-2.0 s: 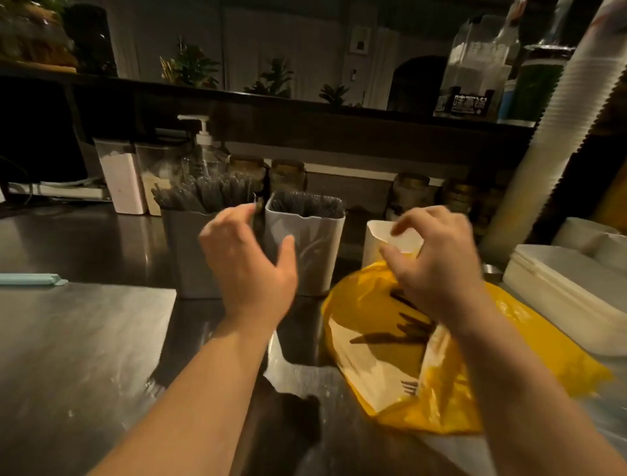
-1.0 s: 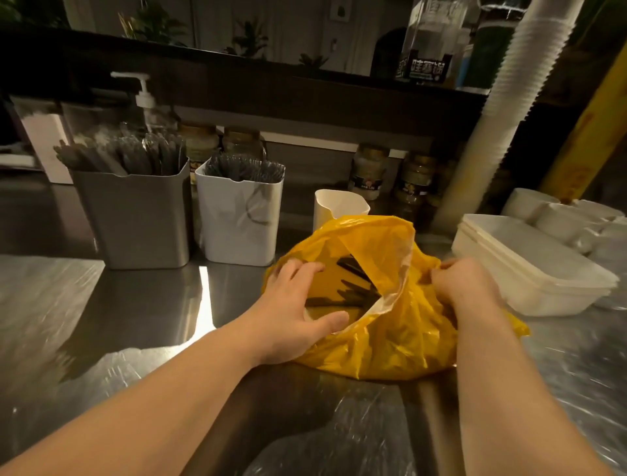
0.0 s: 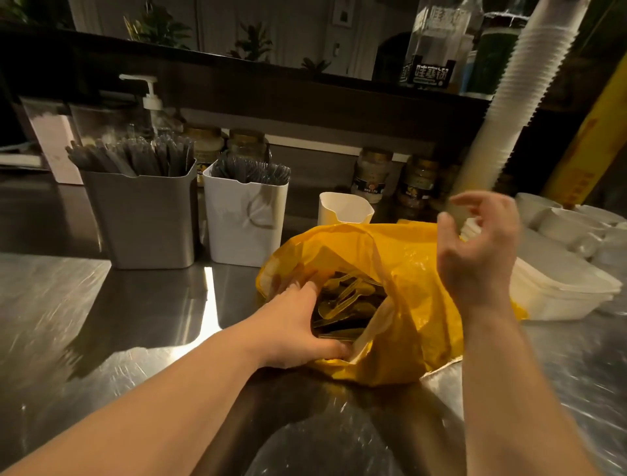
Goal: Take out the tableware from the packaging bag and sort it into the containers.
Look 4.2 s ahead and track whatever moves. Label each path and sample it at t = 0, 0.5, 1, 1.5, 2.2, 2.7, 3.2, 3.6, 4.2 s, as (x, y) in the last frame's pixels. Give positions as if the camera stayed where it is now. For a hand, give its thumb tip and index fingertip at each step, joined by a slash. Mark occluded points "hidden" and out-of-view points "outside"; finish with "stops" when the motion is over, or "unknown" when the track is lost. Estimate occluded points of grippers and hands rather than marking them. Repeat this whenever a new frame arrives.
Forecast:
bunch of small clear plastic spoons: hidden hidden (321, 303) (324, 268) (365, 234) (327, 269) (321, 245) (309, 268) (326, 274)
left hand: (350, 348)/(329, 279) (342, 337)/(332, 259) (301, 289)/(305, 255) (286, 270)/(300, 255) (312, 294)/(319, 256) (323, 278)/(309, 253) (289, 248)/(300, 247) (290, 257)/(311, 248) (301, 267)/(306, 271)
right hand: (441, 215)/(444, 205) (365, 308)/(349, 253) (325, 320)/(319, 275) (329, 260)/(321, 254) (359, 219)/(349, 207) (331, 234)/(318, 226) (332, 244)/(313, 249) (310, 259)/(297, 276) (340, 248)/(317, 273)

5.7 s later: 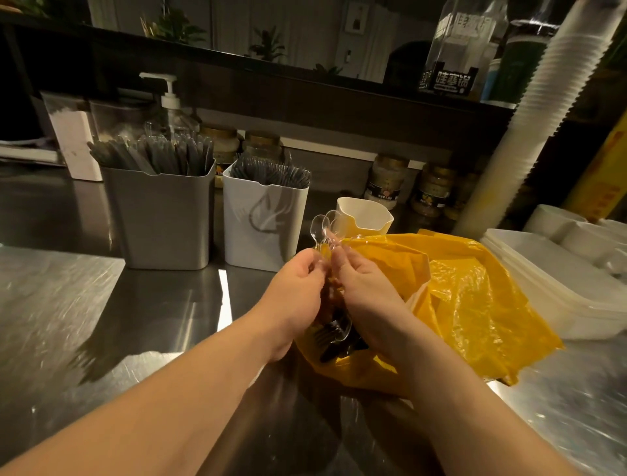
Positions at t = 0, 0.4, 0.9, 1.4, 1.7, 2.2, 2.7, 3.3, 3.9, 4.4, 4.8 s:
yellow plastic bag: (426, 309) (426, 309) (426, 309) (426, 309) (426, 309) (426, 309) (426, 309) (426, 309) (422, 316) (413, 317) (419, 320)
bunch of small clear plastic spoons: (326, 243) (309, 235) (314, 234) (298, 220) (312, 222) (376, 168) hidden hidden hidden hidden hidden
bundle of dark plastic cutlery: (338, 336) (338, 336) (338, 336) (338, 336) (338, 336) (338, 336) (338, 336) (338, 336) (337, 318) (337, 311) (347, 300)
left hand: (325, 258)/(343, 268) (297, 249)/(318, 259) (302, 254)/(320, 266) (292, 239)/(315, 245) (298, 246)/(319, 246) (294, 246)/(307, 248) (312, 256)/(324, 263) (337, 330)/(346, 316) (311, 268)/(318, 266) (299, 258)/(308, 255) (268, 249)/(284, 245)
right hand: (329, 246)/(320, 234) (386, 238)/(372, 210) (365, 214)/(358, 205) (304, 232)/(309, 242) (297, 242)/(296, 244) (367, 166)/(368, 169) (358, 223)/(362, 214) (352, 299)/(349, 290) (334, 344)/(332, 304) (334, 321)/(327, 298) (341, 306)/(335, 284)

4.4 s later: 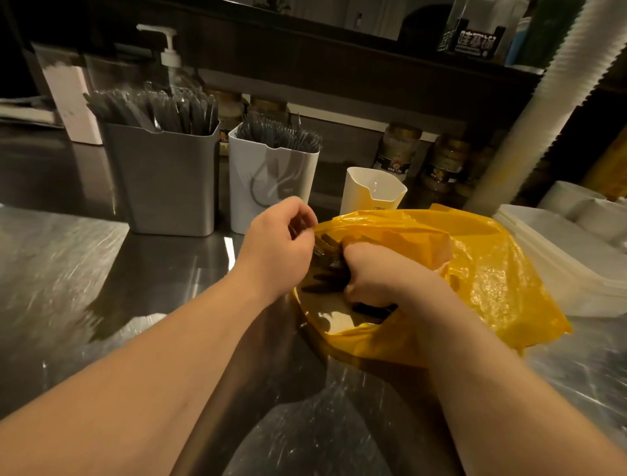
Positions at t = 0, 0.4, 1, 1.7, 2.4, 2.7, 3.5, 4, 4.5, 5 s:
bundle of dark plastic cutlery: (348, 280) (355, 268) (353, 267) (408, 149) (401, 158) (403, 164) (393, 207) (411, 191) (386, 202) (371, 224)
left hand: (309, 226)/(319, 223) (277, 216)/(294, 212) (287, 213)/(306, 218) (334, 216)/(346, 210) (383, 260)/(354, 184) (390, 230)/(373, 191) (375, 251)/(394, 223) (383, 234)/(369, 206) (376, 288)/(377, 216) (357, 290)/(356, 216)
right hand: (342, 291)/(335, 268) (350, 276)/(344, 254) (342, 280)/(329, 246) (371, 131)/(384, 126) (373, 114)/(387, 113) (379, 125)/(393, 129) (357, 201)/(399, 166) (392, 140)/(408, 142) (352, 178)/(382, 154) (338, 217)/(344, 215)

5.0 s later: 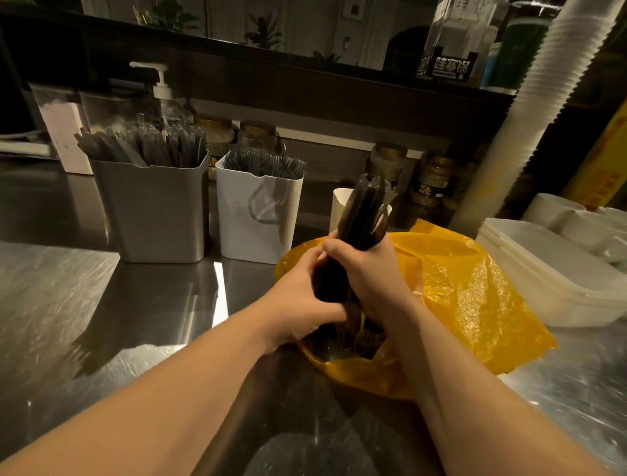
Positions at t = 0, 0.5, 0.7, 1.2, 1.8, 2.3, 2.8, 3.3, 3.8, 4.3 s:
bundle of dark plastic cutlery: (355, 245) (410, 232) (410, 236) (415, 235) (393, 256) (416, 246) (420, 248) (399, 257) (367, 258) (372, 258)
dark plastic fork: hidden hidden (321, 313) (318, 247) (295, 313) (327, 215) (356, 171) (329, 86) (271, 116) hidden
small clear plastic spoon: hidden hidden hidden (277, 349) (257, 364) (335, 218) (369, 206) hidden hidden hidden
left hand: (343, 312)/(339, 239) (305, 313)/(342, 289) (312, 313)/(341, 286) (325, 249)/(326, 245) (291, 355)/(282, 337) (333, 228)/(329, 230) (360, 192)/(363, 184) (323, 99)/(331, 100) (267, 120)/(268, 107) (304, 173)/(299, 165)
right hand: (321, 241)/(328, 239) (389, 211)/(390, 219) (397, 210)/(396, 220) (403, 209)/(404, 218) (378, 218)/(378, 230) (400, 213)/(407, 220) (412, 213)/(416, 219) (389, 222)/(390, 219) (349, 229)/(351, 236) (357, 221)/(349, 235)

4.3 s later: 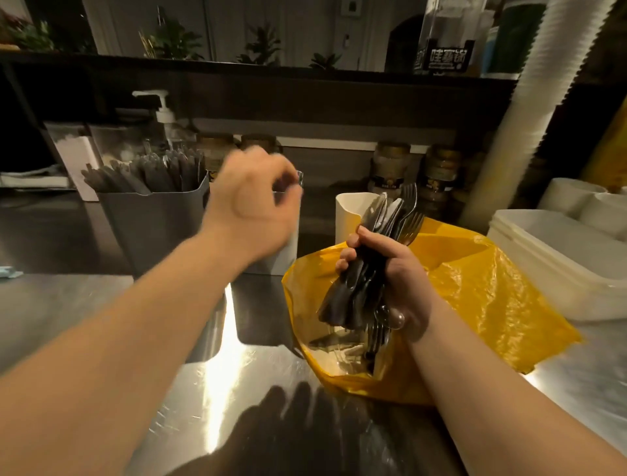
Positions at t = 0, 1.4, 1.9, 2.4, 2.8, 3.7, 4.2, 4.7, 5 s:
bundle of dark plastic cutlery: (372, 265) (351, 275) (348, 272) (356, 274) (352, 272) (354, 275) (356, 275) (355, 279) (357, 283)
few dark plastic knives: hidden hidden hidden hidden (327, 244) (310, 242) (315, 243) (321, 242) (299, 236)
left hand: (297, 186)/(292, 178) (166, 124)/(155, 112) (192, 168)/(140, 119) (335, 276)/(329, 258) (323, 273)/(328, 269) (308, 262)/(313, 264) (312, 266)/(324, 264) (324, 264)/(330, 265) (304, 250)/(311, 252)
right hand: (354, 229)/(347, 245) (332, 241)/(321, 258) (329, 245)/(315, 263) (335, 242)/(317, 256) (335, 242)/(316, 253) (334, 250)/(327, 257) (330, 249)/(328, 258) (329, 251)/(321, 258) (337, 250)/(321, 259)

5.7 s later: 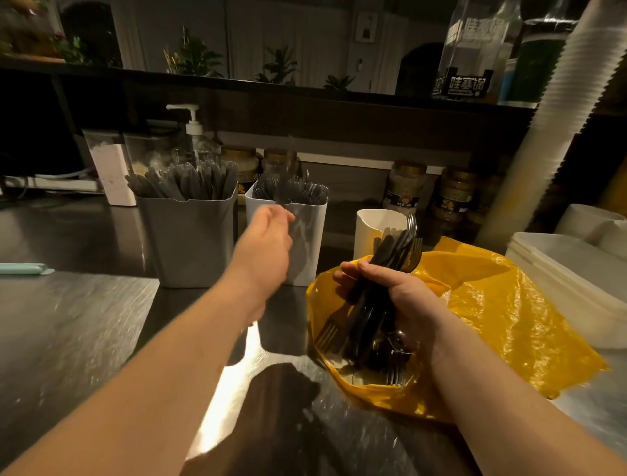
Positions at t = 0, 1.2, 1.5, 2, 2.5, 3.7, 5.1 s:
bundle of dark plastic cutlery: (380, 294) (385, 284) (389, 284) (384, 285) (385, 284) (385, 289) (378, 307)
few dark plastic knives: (287, 196) (224, 182) stops
dark plastic fork: (335, 324) (333, 310) (326, 282) (218, 157) (252, 166) hidden hidden
pair of dark plastic knives: hidden hidden hidden hidden hidden (346, 249) (376, 283)
left hand: (276, 204)/(296, 219) (309, 256)/(308, 253) (324, 285)/(324, 287) (183, 128)/(190, 117) (237, 142)/(254, 131) (342, 278)/(351, 282) (343, 287)/(361, 288)
right hand: (361, 263)/(342, 271) (370, 254)/(350, 257) (375, 249)/(357, 255) (370, 254)/(352, 261) (369, 254)/(351, 261) (364, 259)/(351, 260) (352, 272)/(343, 292)

